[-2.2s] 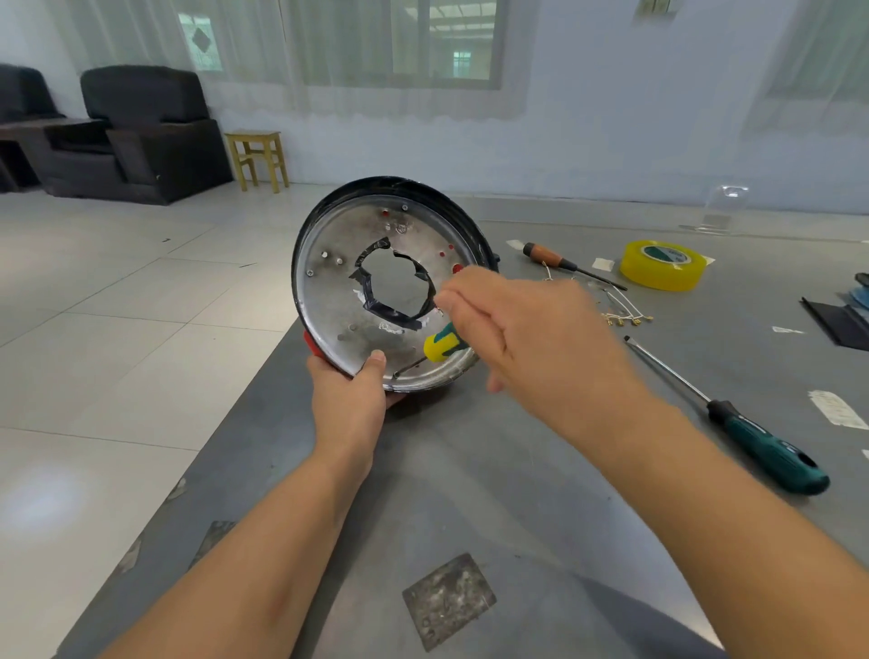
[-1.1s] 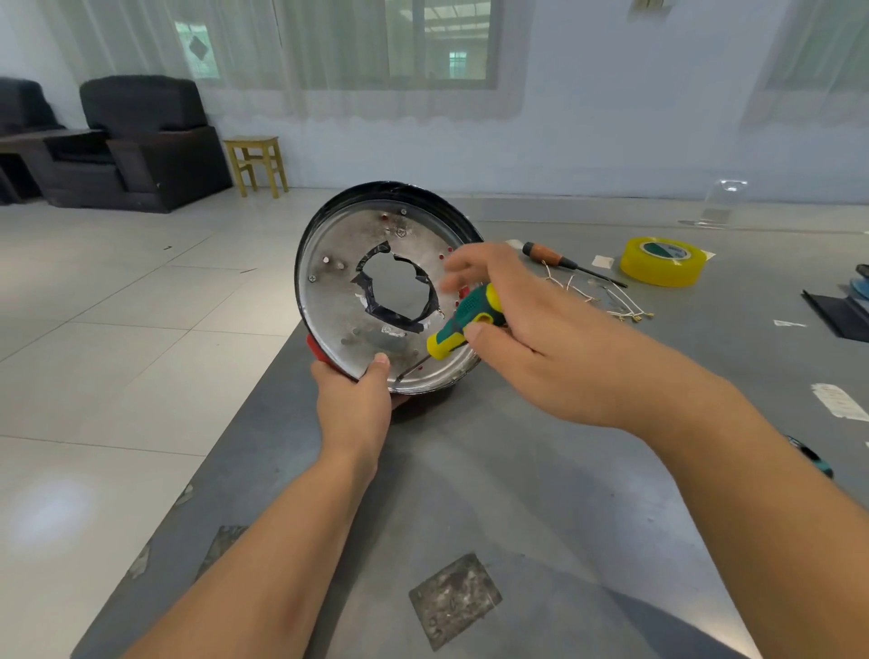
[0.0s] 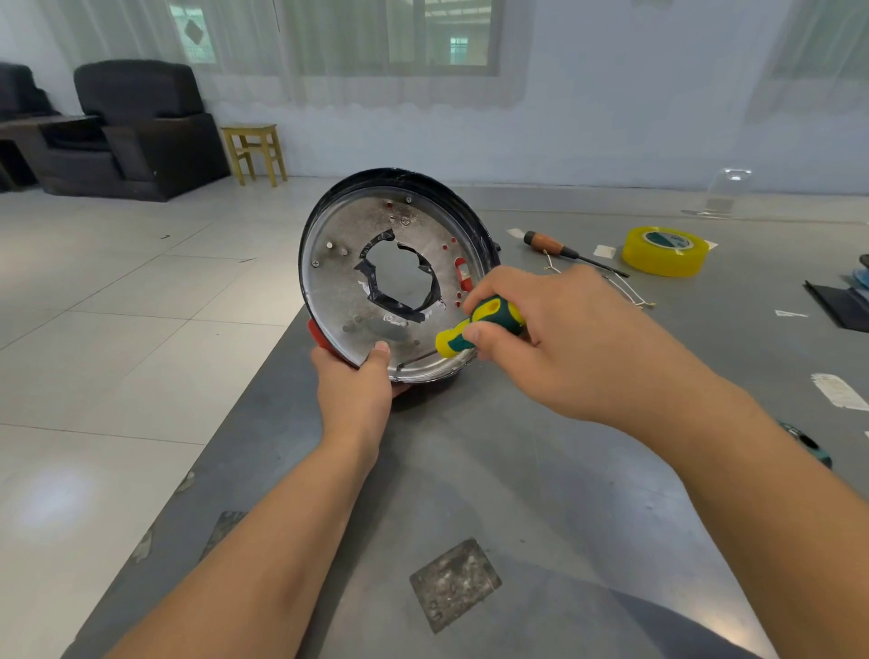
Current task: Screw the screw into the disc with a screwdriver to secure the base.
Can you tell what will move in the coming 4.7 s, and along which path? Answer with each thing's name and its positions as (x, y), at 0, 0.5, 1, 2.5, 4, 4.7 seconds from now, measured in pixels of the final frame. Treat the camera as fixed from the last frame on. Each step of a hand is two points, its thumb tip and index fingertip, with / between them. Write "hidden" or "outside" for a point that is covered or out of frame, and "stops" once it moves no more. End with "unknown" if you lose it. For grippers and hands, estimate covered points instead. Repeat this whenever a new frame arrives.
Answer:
metal disc with red ring-shaped base: (398, 276) (399, 275) (385, 274) (437, 283) (431, 273) (430, 275)
yellow and green screwdriver: (468, 333) (468, 335) (653, 297) (597, 380) stops
left hand: (378, 342)/(348, 330) (378, 343)/(347, 327) (374, 343)/(340, 331) (330, 301)/(347, 311) (422, 358)/(386, 327) (422, 359)/(413, 339)
right hand: (470, 324)/(468, 310) (466, 324)/(471, 312) (692, 297)/(683, 287) (512, 359)/(498, 346) (474, 369)/(449, 385) (468, 370)/(452, 376)

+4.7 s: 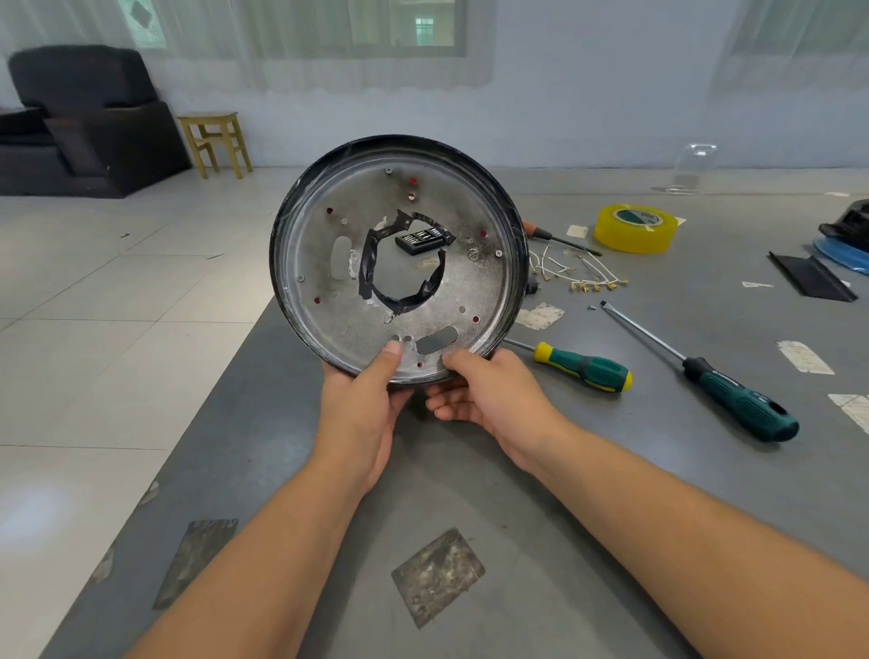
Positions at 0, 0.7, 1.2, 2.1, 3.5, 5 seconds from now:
metal disc with red ring-shaped base: (399, 261) (395, 263) (381, 255) (387, 259) (400, 263) (419, 267)
small metal screw: (591, 307) (591, 307) (584, 298) (574, 285) (410, 364) (410, 369)
left hand: (396, 349)/(386, 328) (401, 352)/(393, 333) (390, 339)/(358, 322) stops
right hand: (444, 358)/(428, 364) (439, 356)/(430, 363) (559, 297)/(560, 313) (580, 292)/(574, 294) (422, 365)/(414, 360) (417, 369)/(423, 368)

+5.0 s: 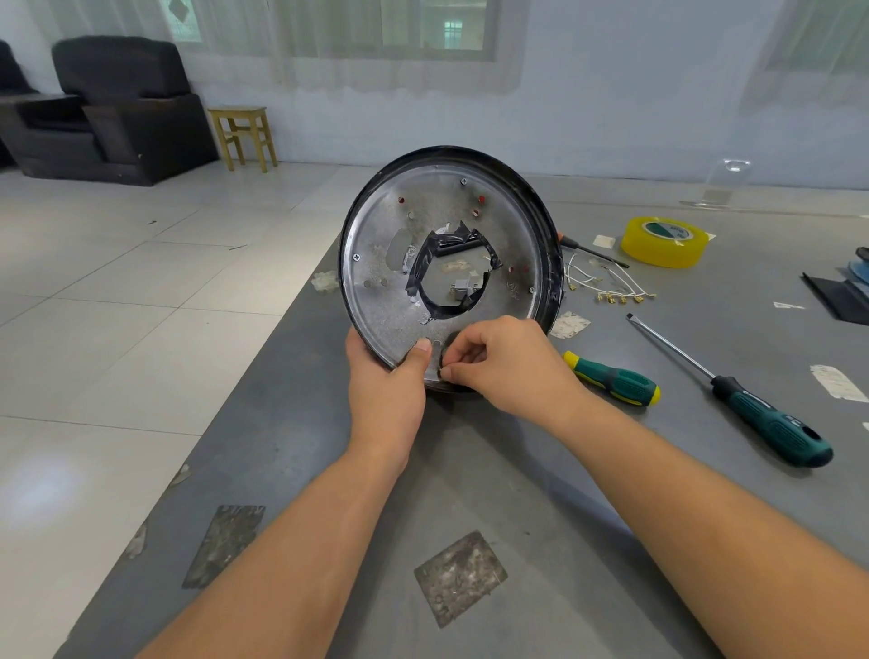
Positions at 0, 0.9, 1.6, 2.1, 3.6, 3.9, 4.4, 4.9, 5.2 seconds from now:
metal disc with red ring-shaped base: (451, 269) (448, 267) (439, 267) (385, 257) (364, 254) (368, 254) (378, 255) stops
yellow and green screwdriver: (597, 374) (597, 374) (597, 374) (573, 364) (498, 391) stops
small metal screw: (441, 370) (442, 369) (436, 367) (414, 353) (387, 350) stops
left hand: (428, 344)/(387, 318) (428, 345)/(387, 319) (424, 340)/(378, 317) (395, 340)/(351, 328) (363, 340)/(317, 321) (364, 341)/(316, 320) (366, 339)/(316, 317) (368, 343)/(325, 322) (369, 342)/(323, 320)
right hand: (444, 371)/(450, 370) (446, 369)/(451, 365) (472, 357)/(453, 348) (570, 374)/(577, 360) (501, 400)/(484, 375) (500, 399)/(483, 375) (496, 399)/(483, 368) (498, 395)/(493, 379) (485, 394)/(481, 381)

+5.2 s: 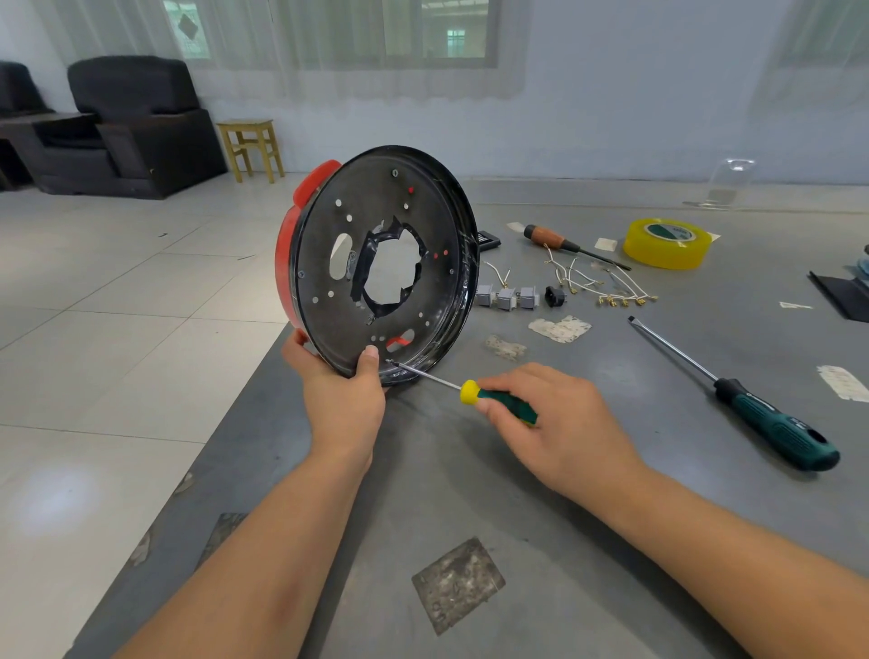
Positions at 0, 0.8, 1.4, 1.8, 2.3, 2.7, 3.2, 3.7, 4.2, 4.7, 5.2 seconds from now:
metal disc with red ring-shaped base: (379, 266) (388, 269) (404, 271) (399, 271) (407, 271) (392, 269) (373, 267) (364, 268) (374, 269) (379, 269) (382, 269)
yellow and green screwdriver: (487, 398) (484, 402) (498, 413) (488, 409) (487, 411) (496, 412) (492, 369) (493, 361) (491, 336) (489, 340) (492, 346)
small metal screw: (388, 360) (394, 362) (403, 364) (403, 365) (406, 365) (399, 364) (392, 362) (389, 362) (394, 363) stops
right hand: (482, 400)/(478, 387) (485, 396)/(498, 413) (492, 385)/(491, 422) (483, 389)/(499, 424) (480, 396)/(495, 426) (502, 409)/(499, 379) (514, 349)/(530, 337) (531, 340)/(516, 336) (527, 321)/(514, 292) (522, 331)/(499, 302) (518, 321)/(524, 325)

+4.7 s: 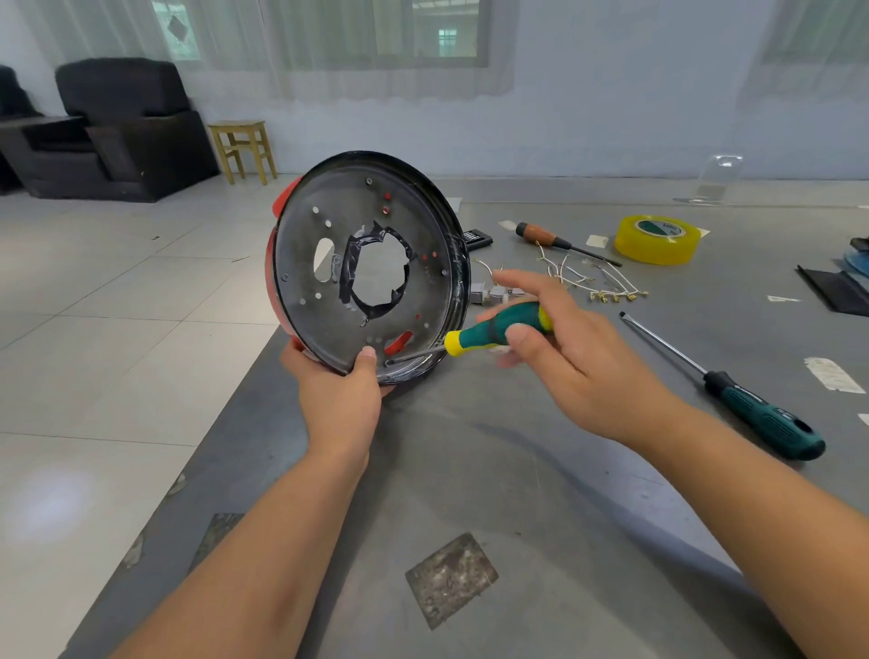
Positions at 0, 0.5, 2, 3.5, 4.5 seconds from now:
metal disc with red ring-shaped base: (371, 268) (373, 268) (378, 271) (364, 266) (433, 258)
yellow and green screwdriver: (478, 336) (481, 342) (479, 350) (486, 347) (633, 365)
left hand: (367, 350)/(317, 328) (365, 352)/(318, 330) (369, 350)/(327, 331) (366, 348)/(319, 333) (450, 349)/(373, 298)
right hand: (512, 327)/(489, 299) (507, 317)/(514, 321) (500, 324)/(518, 331) (499, 340)/(513, 334) (591, 344)/(596, 336)

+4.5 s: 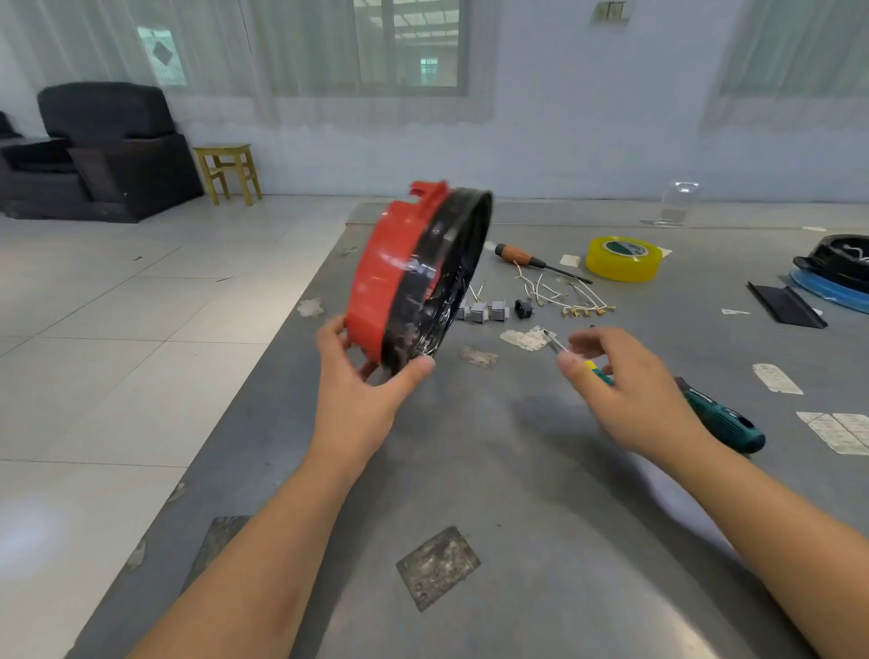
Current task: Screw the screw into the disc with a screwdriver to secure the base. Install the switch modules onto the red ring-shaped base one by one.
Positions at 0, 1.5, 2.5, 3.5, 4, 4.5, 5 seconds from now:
metal disc with red ring-shaped base: (418, 279) (424, 391) (420, 380) (418, 397) stops
yellow and green screwdriver: (596, 371) (601, 388) stops
black switch module: (523, 308) (523, 308) (519, 307) (417, 379) (421, 378) (412, 401) (411, 406)
left hand: (434, 359)/(364, 315) (426, 430)/(420, 435) (405, 406)/(389, 428) (404, 391)/(408, 366) (404, 393)/(406, 384) (385, 402)/(397, 397) (378, 410)/(392, 399)
right hand: (559, 353)/(565, 346) (461, 430)/(460, 405) (529, 315)/(519, 308) (432, 388)/(420, 340) (436, 392)/(431, 360) (433, 406)/(425, 390) (436, 405)/(427, 390)

